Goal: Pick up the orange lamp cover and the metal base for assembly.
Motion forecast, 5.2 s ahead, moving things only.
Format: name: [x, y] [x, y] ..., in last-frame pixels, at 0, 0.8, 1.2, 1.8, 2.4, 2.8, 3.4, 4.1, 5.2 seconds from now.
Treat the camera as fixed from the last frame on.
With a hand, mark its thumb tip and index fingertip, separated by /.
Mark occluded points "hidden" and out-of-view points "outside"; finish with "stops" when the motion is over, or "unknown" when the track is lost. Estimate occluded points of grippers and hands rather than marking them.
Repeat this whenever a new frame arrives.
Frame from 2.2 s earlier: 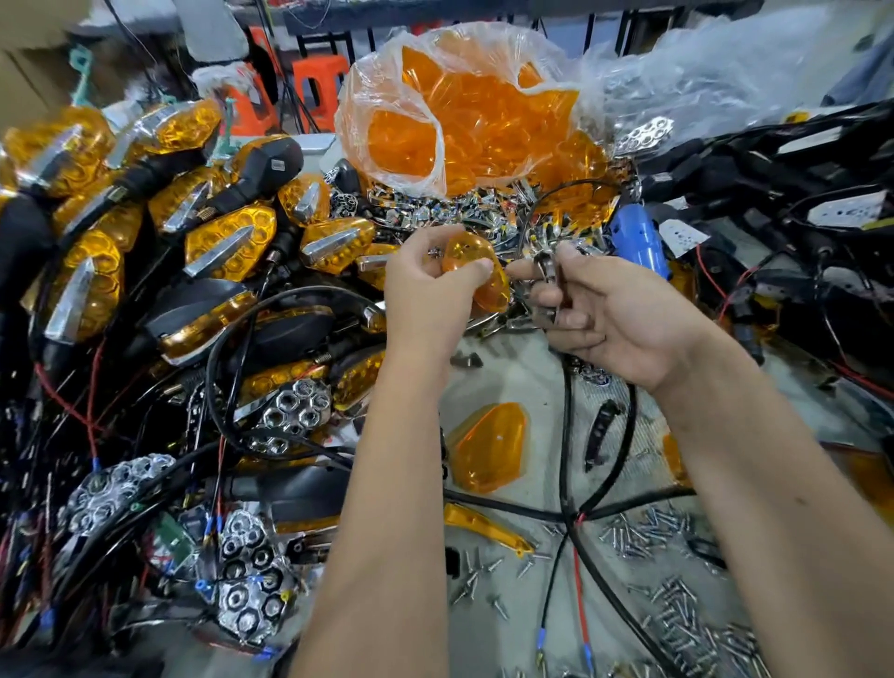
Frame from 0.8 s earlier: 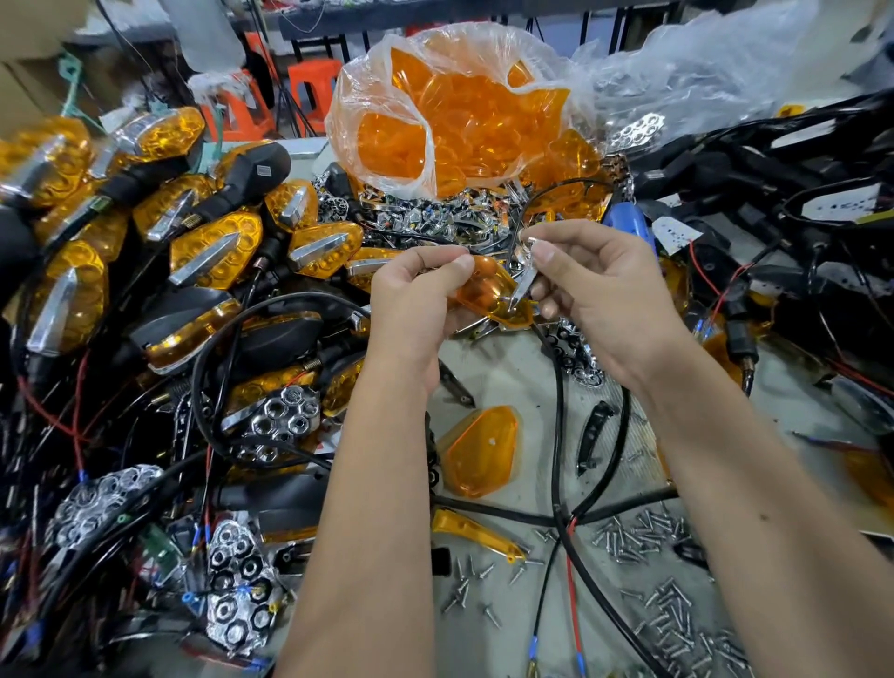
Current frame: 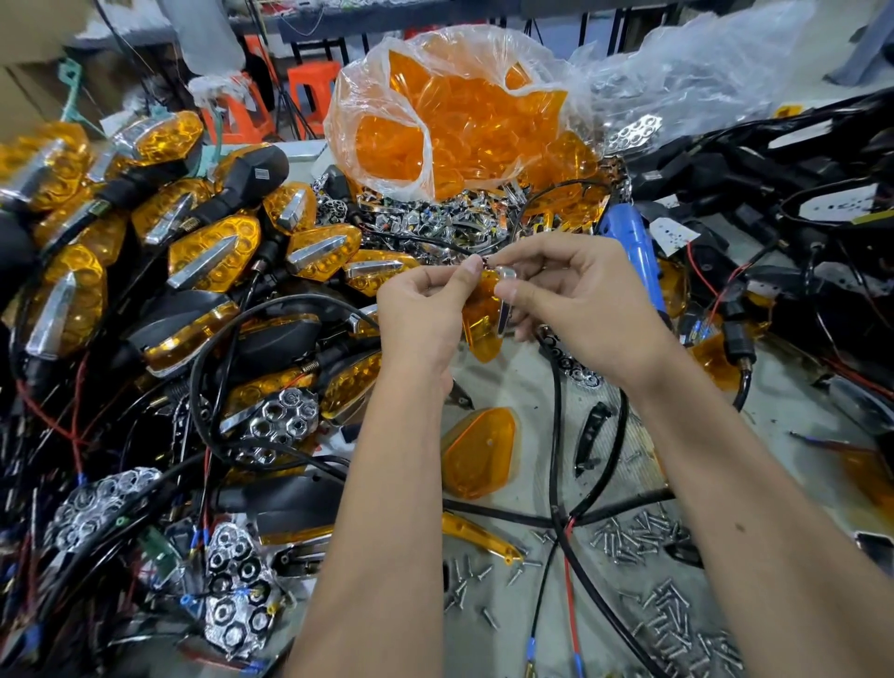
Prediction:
orange lamp cover: [482, 319] [493, 317] [494, 318] [493, 318] [491, 319] [502, 290] [518, 281] [494, 286] [525, 381]
chrome metal trim strip: [504, 305] [518, 305] [518, 306] [517, 305] [511, 304] [514, 289] [524, 275] [517, 291] hidden
left hand: [478, 259]/[475, 277] [488, 255]/[479, 279] [493, 255]/[485, 282] [490, 259]/[480, 282] [492, 256]/[485, 279] [498, 232]/[490, 261] [519, 271]/[520, 269] [512, 298]/[503, 292] [507, 324]/[493, 324]
right hand: [500, 287]/[494, 265] [511, 275]/[502, 264] [512, 272]/[503, 265] [507, 272]/[501, 262] [500, 271]/[503, 265] [522, 255]/[531, 257] [543, 250]/[532, 254] [520, 284]/[517, 279] [515, 369]/[510, 374]

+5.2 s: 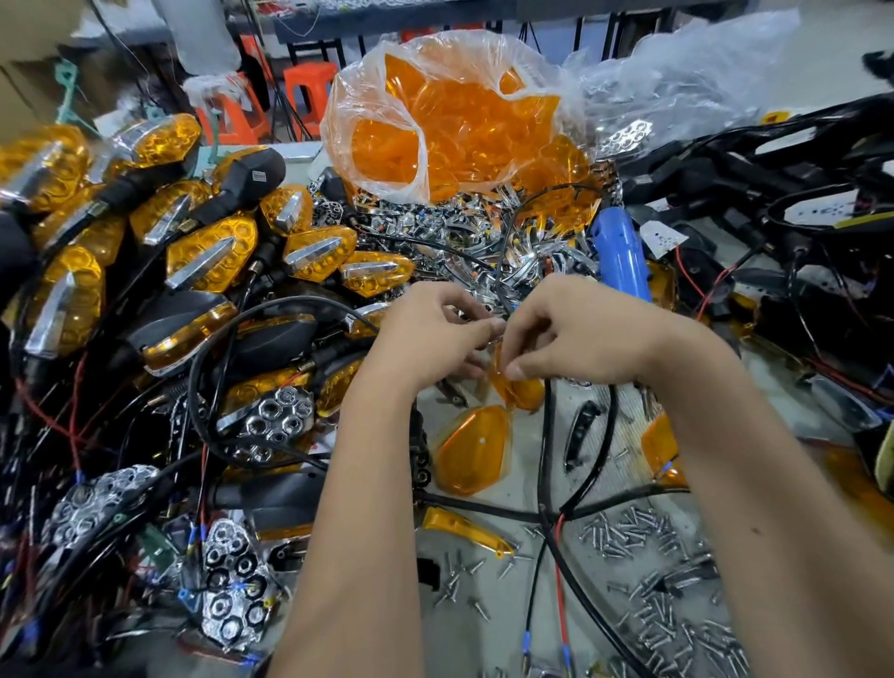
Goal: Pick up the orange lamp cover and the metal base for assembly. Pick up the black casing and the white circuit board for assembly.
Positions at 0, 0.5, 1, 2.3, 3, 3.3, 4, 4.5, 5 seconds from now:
black wired casing with white circuit board: hidden hidden hidden [715, 137] [497, 321] [512, 301] [507, 283] stops
left hand: [500, 324]/[487, 324] [490, 339]/[497, 335] [678, 278]/[693, 280] [728, 121]/[705, 152] [495, 311]/[503, 290] [518, 309]/[512, 289] [505, 277]/[523, 287] [504, 280]/[520, 292] [500, 284]/[515, 300]
right hand: [507, 369]/[503, 373] [514, 360]/[518, 356] [710, 290]/[690, 297] [817, 175]/[832, 181] [493, 275]/[490, 280] [517, 261]/[520, 271] [525, 249]/[523, 250] [524, 245]/[522, 250] [520, 250]/[517, 255]

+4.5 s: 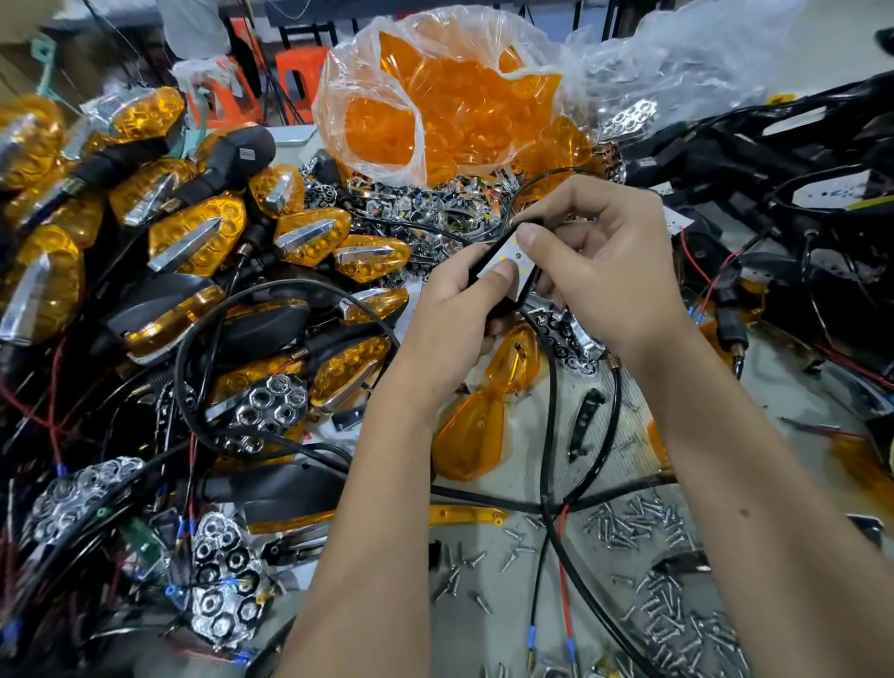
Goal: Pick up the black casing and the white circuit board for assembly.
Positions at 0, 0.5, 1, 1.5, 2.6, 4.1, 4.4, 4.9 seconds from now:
black wired casing with white circuit board: [508, 268] [508, 272] [512, 270] [510, 271] [527, 301] [437, 273] [435, 266] [421, 264]
left hand: [505, 263]/[522, 276] [501, 268]/[517, 284] [505, 270]/[508, 283] [505, 270]/[510, 278] [524, 292]/[547, 251] [440, 272]/[452, 252] [438, 263]/[451, 240] [424, 257]/[426, 234]
right hand: [527, 226]/[524, 231] [522, 231]/[519, 237] [527, 230]/[524, 233] [524, 229]/[525, 233] [521, 274]/[524, 260] [507, 352]/[484, 306] [525, 334]/[481, 271] [536, 286]/[488, 262]

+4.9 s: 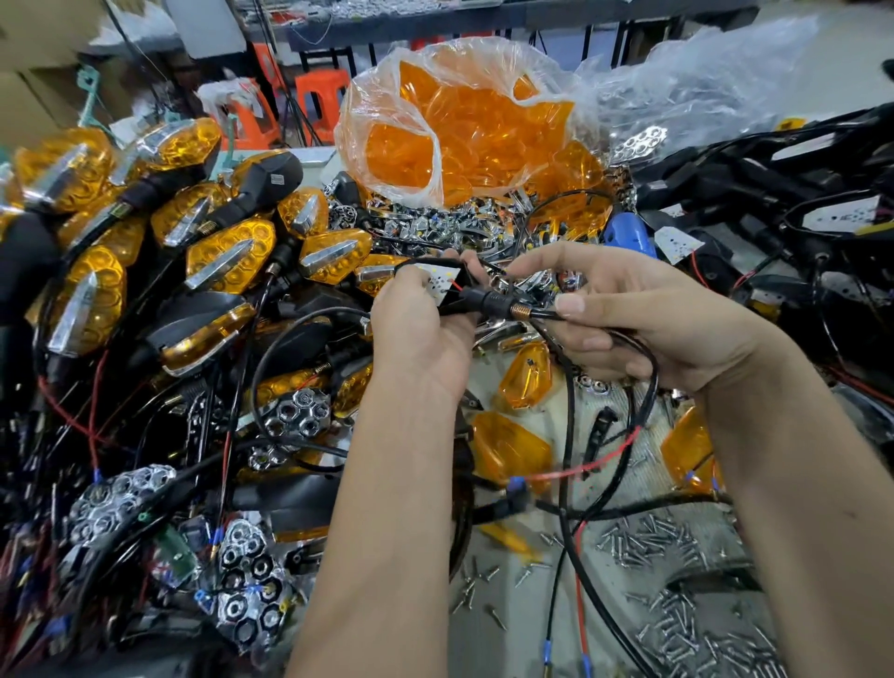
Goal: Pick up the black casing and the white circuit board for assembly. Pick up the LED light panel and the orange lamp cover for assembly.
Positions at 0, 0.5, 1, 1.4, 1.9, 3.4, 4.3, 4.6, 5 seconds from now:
black wired casing with white circuit board: [440, 284] [480, 304] [501, 316] [483, 315] [473, 312] [449, 311] [452, 312] [457, 313] [463, 311]
left hand: [442, 277]/[445, 255] [475, 297]/[488, 284] [498, 309]/[519, 301] [477, 306]/[491, 298] [467, 305]/[479, 298] [444, 305]/[456, 293] [448, 304]/[460, 299] [454, 309]/[465, 299] [461, 309]/[472, 297]
right hand: [551, 307]/[505, 283] [534, 294]/[534, 297] [511, 307]/[514, 301] [507, 253]/[509, 263] [486, 261]/[470, 254] [500, 277]/[490, 280] [486, 250]/[494, 258] [482, 277]/[489, 270] [521, 230]/[521, 222]

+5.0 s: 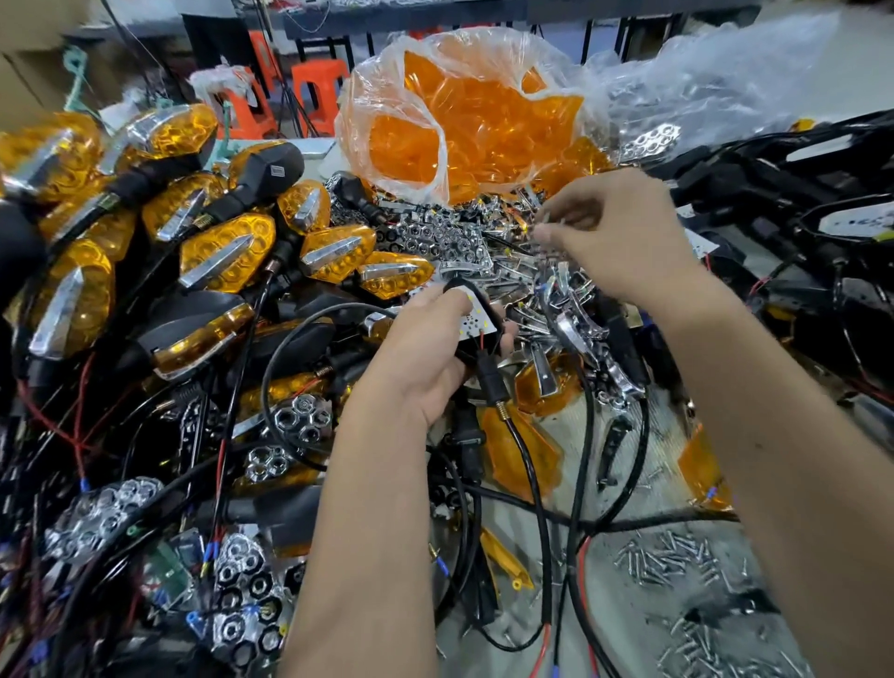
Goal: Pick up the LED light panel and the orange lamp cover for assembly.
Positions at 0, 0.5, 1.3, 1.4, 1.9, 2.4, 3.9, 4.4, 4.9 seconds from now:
black wired casing with white circuit board: [472, 313] [507, 321] [509, 321] [508, 327] [516, 341] [519, 342] [547, 312] [517, 286] [529, 285]
chrome LED reflector panel: [550, 240] [548, 271] [557, 274] [546, 290] [517, 318] [518, 323] [559, 288] [548, 301] [625, 248]
left hand: [470, 311]/[482, 299] [502, 310]/[520, 299] [503, 310]/[519, 298] [506, 306]/[526, 291] [512, 286]/[528, 274] [508, 288]/[550, 284] [532, 290]/[545, 296] [512, 271]/[537, 276] [530, 288]/[545, 277]
right hand: [534, 229]/[533, 221] [567, 273]/[563, 258] [565, 272]/[571, 302] [555, 293]/[553, 296] [523, 318]/[524, 284] [521, 325]/[535, 297] [574, 261]/[570, 233] [562, 269]/[583, 260] [581, 225]/[589, 265]

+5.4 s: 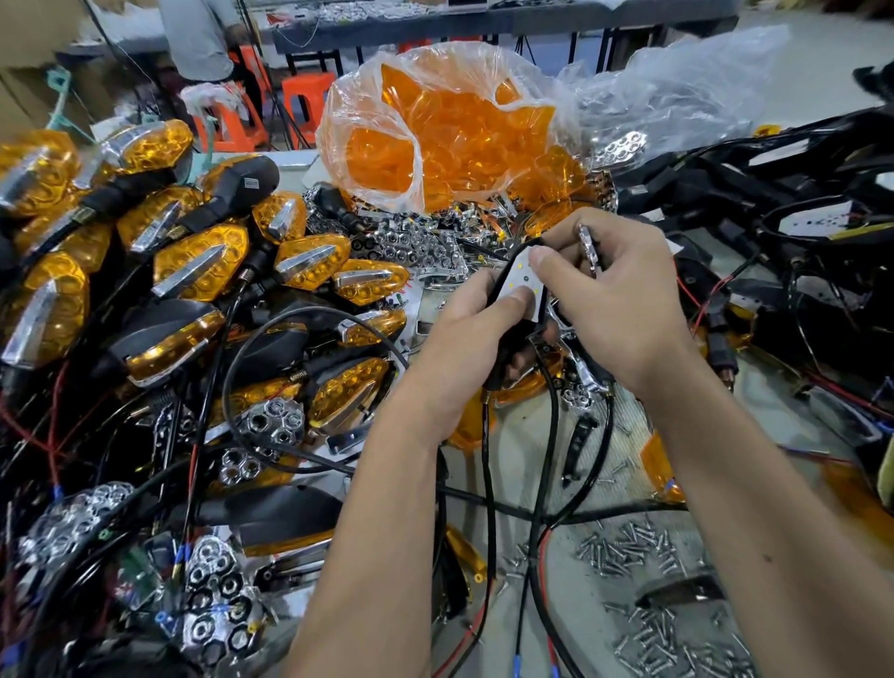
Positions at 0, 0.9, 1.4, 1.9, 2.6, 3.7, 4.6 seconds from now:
black wired casing with white circuit board: [521, 287] [519, 285] [524, 310] [515, 342] [493, 337] [498, 354] [485, 294]
chrome LED reflector panel: [588, 249] [592, 246] [578, 260] [558, 283] [527, 293] [494, 342] [485, 284]
left hand: [520, 291]/[532, 294] [519, 295]/[511, 294] [512, 300]/[495, 329] [510, 314]/[510, 293] [488, 324]/[491, 313] [476, 327]/[476, 314] [454, 282]/[455, 253]
right hand: [538, 248]/[543, 266] [535, 244]/[546, 259] [522, 271]/[536, 288] [508, 305]/[525, 316] [521, 285]/[500, 279] [482, 338]/[487, 312] [496, 311]/[518, 293]

